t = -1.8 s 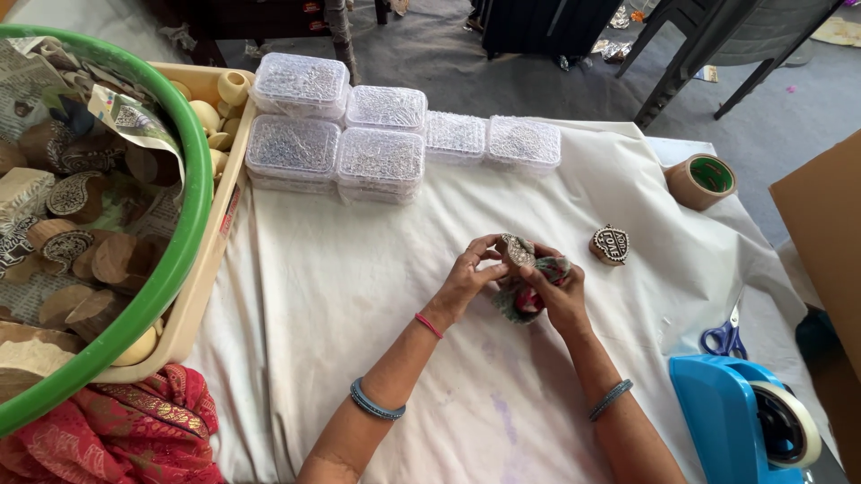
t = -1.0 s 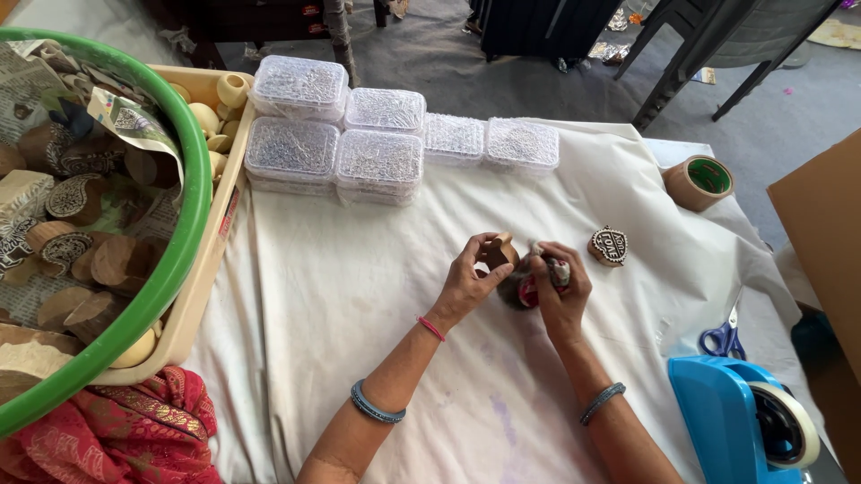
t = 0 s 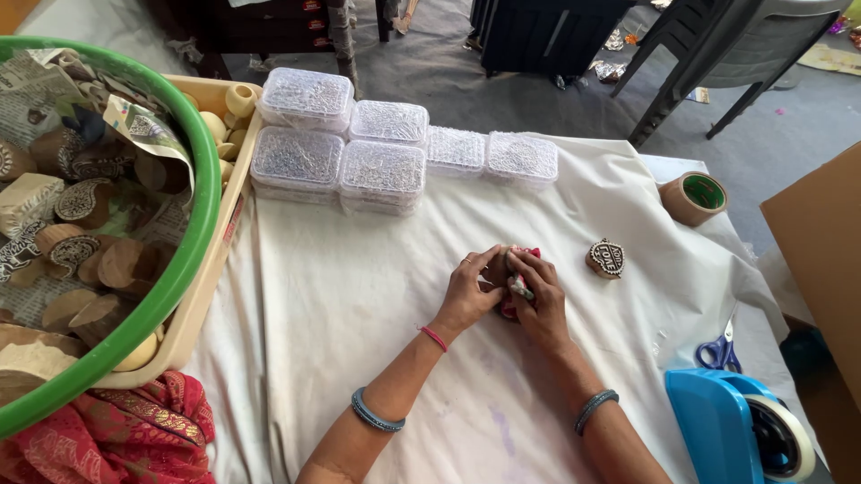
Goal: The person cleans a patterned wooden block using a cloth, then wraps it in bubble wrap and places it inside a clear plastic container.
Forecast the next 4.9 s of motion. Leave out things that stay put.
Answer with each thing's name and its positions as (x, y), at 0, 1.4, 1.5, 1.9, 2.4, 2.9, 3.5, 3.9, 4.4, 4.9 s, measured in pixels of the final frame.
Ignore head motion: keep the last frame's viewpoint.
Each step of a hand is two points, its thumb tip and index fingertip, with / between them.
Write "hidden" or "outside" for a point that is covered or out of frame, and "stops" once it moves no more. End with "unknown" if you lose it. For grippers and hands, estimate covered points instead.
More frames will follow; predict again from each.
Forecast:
small patterned wooden block: (496, 266) (494, 264) (491, 261) (504, 275) (502, 269) (491, 249) (511, 260) (570, 243) (630, 253) (617, 258)
red and green knitted cloth: (517, 285) (515, 289) (516, 287) (528, 287) (527, 287) (529, 329) (523, 333) (540, 324) stops
left hand: (505, 287)/(501, 244) (491, 258)/(504, 256) (482, 253)/(499, 254) (491, 263)/(510, 258) (486, 261)/(509, 256) (472, 253)/(493, 245) (490, 265)/(511, 254) (531, 296)/(528, 275) (529, 319)/(530, 285) (530, 321)/(531, 287)
right hand: (513, 284)/(511, 255) (517, 298)/(512, 263) (519, 297)/(516, 265) (526, 277)/(528, 254) (525, 292)/(524, 261) (521, 298)/(520, 285) (503, 280)/(517, 236) (554, 256)/(573, 222) (609, 260)/(627, 233) (610, 274)/(613, 240)

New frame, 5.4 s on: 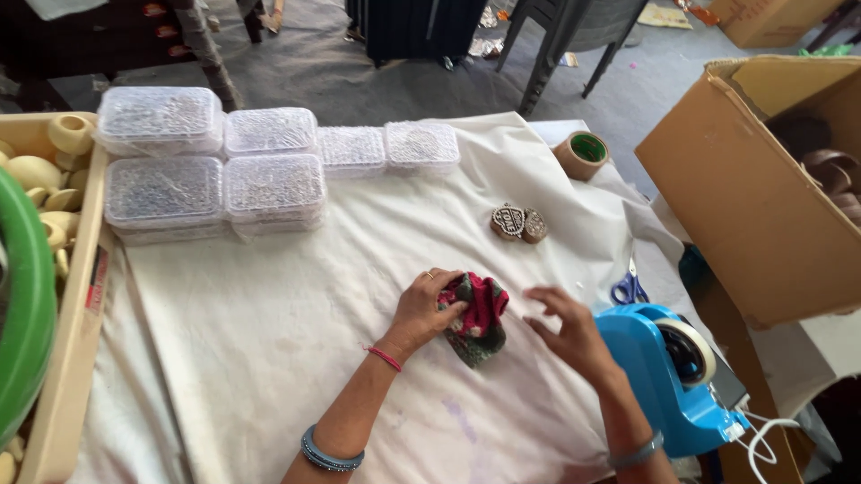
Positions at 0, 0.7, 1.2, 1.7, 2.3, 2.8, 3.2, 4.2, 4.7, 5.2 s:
red and green knitted cloth: (476, 315) (473, 309) (471, 306) (472, 304) (458, 285) (458, 282) (459, 281) (478, 324) (463, 290) (590, 325)
piece of bubble wrap: hidden hidden outside outside outside outside outside (440, 287) (414, 280) (428, 287)
left hand: (466, 307)/(462, 276) (453, 295)/(452, 276) (451, 292)/(448, 274) (450, 291)/(448, 274) (434, 277)/(428, 266) (432, 274)/(425, 265) (433, 273)/(426, 265) (456, 305)/(404, 240) (393, 271)/(409, 265) (404, 280)/(413, 266)
right hand: (527, 321)/(527, 292) (680, 479)/(688, 474) (638, 451)/(627, 451) (728, 481)/(723, 478) outside/(659, 471) (722, 473)/(714, 464) (703, 468)/(693, 470) (453, 249)/(441, 252) (442, 297)/(453, 246) (500, 302)/(506, 263)

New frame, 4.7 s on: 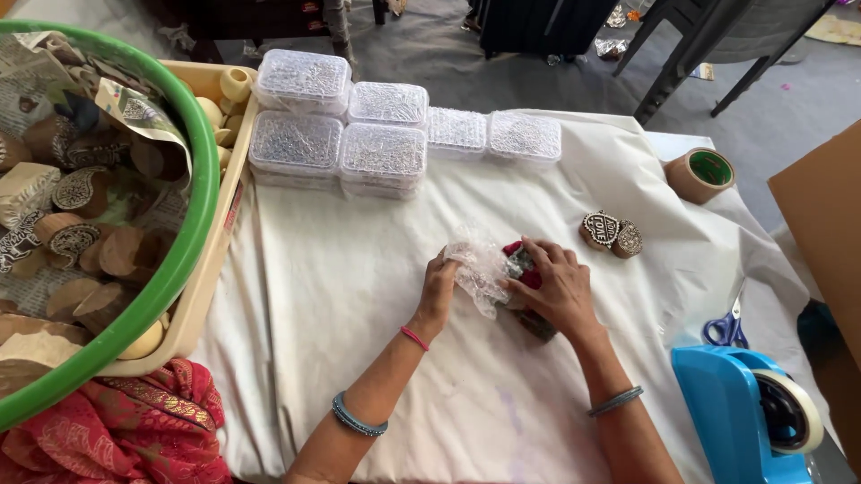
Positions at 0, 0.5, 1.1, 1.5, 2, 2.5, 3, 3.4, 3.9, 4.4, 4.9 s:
red and green knitted cloth: (527, 282) (658, 344) stops
piece of bubble wrap: (479, 266) (491, 275) (503, 282) (509, 290) (497, 313) (499, 291) (470, 283) (484, 271) (520, 284) (517, 271) (489, 271)
left hand: (460, 254)/(476, 250) (468, 264)/(479, 253) (469, 259)/(468, 275) (467, 263)/(468, 242) (487, 268)/(482, 265) (440, 235)/(447, 246) (433, 230)/(434, 237) (498, 288)/(494, 271) (475, 305)/(476, 300) (499, 286)/(490, 253) (495, 325)/(475, 248)
right hand: (504, 287)/(523, 239) (563, 302)/(577, 264) (534, 260)/(533, 257) (545, 255)/(545, 259) (529, 281)/(532, 271) (547, 260)/(549, 257) (511, 274)/(506, 268) (517, 272)/(513, 257) (556, 255)/(551, 253) (568, 247)/(577, 247) (501, 286)/(500, 251)

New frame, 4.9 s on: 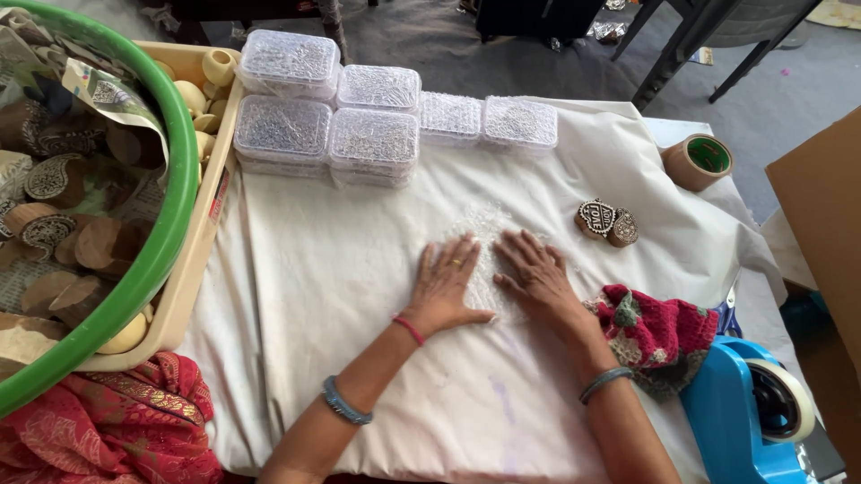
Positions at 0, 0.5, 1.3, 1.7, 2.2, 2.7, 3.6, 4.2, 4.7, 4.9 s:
red and green knitted cloth: (654, 336) (654, 336) (654, 336) (654, 336) (654, 336) (654, 336) (654, 336) (658, 383) (558, 290) (546, 322)
piece of bubble wrap: (487, 262) (492, 256) (504, 262) (498, 273) (546, 331) (558, 392) hidden hidden hidden hidden
left hand: (493, 318)/(472, 240) (501, 275)/(499, 247) (505, 300)/(490, 241) (507, 306)/(497, 248) (535, 369)/(529, 321) (520, 332)/(523, 322) (582, 400)/(602, 369) (285, 397)/(282, 340) outside outside
right hand: (499, 277)/(499, 243) (494, 308)/(507, 239) (524, 306)/(525, 236) (519, 299)/(520, 269) (581, 364)/(577, 327) (600, 423)/(594, 405) outside (621, 439)/(637, 402) (554, 295)/(552, 281) (527, 292)/(526, 281)

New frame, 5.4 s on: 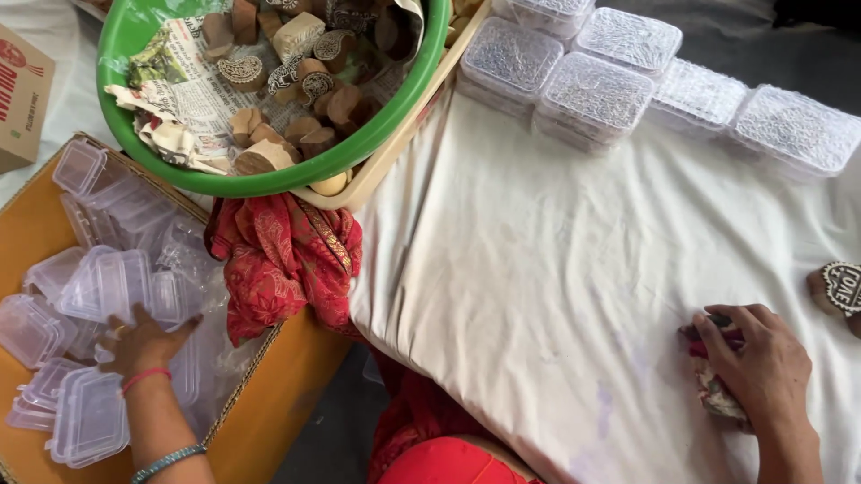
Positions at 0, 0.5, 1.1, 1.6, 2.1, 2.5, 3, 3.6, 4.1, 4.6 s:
red and green knitted cloth: (717, 370) (718, 364) (741, 370) (793, 367) (728, 365) (719, 367) (725, 361) (722, 358) (709, 346) (735, 275)
clear plastic container with lid: hidden (158, 338) (179, 314) (685, 247) (741, 271) (738, 279) (712, 260) (711, 263) (674, 259) (680, 279)
left hand: (200, 320)/(140, 308) (210, 319)/(171, 323) (321, 300)/(318, 246) (655, 272)/(671, 186) (697, 304)/(726, 254) (695, 326)/(739, 273) (676, 253)/(677, 210) (652, 239)/(691, 189) (669, 196)/(655, 201) (669, 210)/(690, 207)
right hand: (698, 320)/(712, 316) (702, 318)/(712, 312) (718, 323)/(729, 317) (802, 312)/(807, 310) (708, 324)/(793, 278) (741, 301)/(774, 273) (750, 308)/(787, 288) (760, 311)/(774, 285) (699, 357)/(731, 317) (740, 296)/(762, 269)

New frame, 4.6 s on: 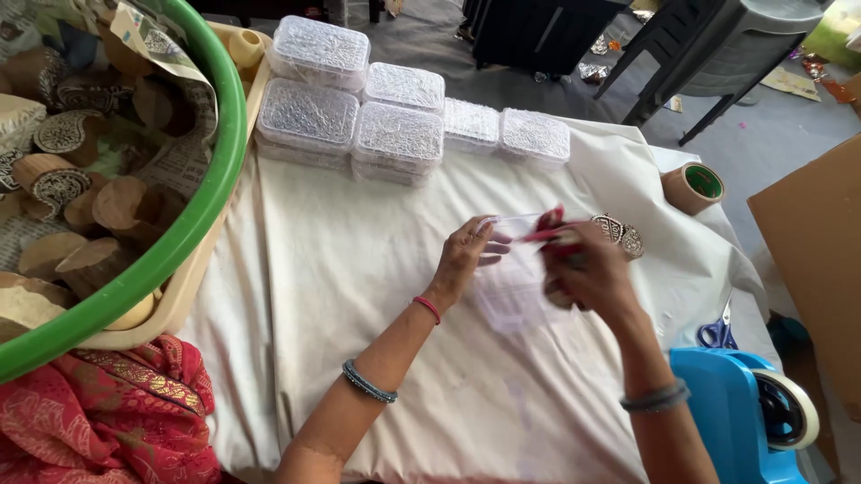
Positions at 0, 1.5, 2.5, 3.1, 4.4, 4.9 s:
red and green knitted cloth: (558, 255) (496, 271) (537, 258) (501, 289) (490, 277) (531, 256)
clear plastic container with lid: (518, 273) (531, 274) (527, 273) (539, 254) (526, 255) (518, 265)
left hand: (489, 224)/(498, 216) (487, 218)/(521, 223) (496, 229)/(523, 228) (489, 223)/(514, 221) (494, 229)/(513, 227) (510, 241)/(517, 230)
right hand: (560, 269)/(563, 244) (496, 298)/(485, 257) (538, 257)/(552, 231) (501, 300)/(498, 265) (484, 298)/(487, 252) (530, 266)/(545, 235)

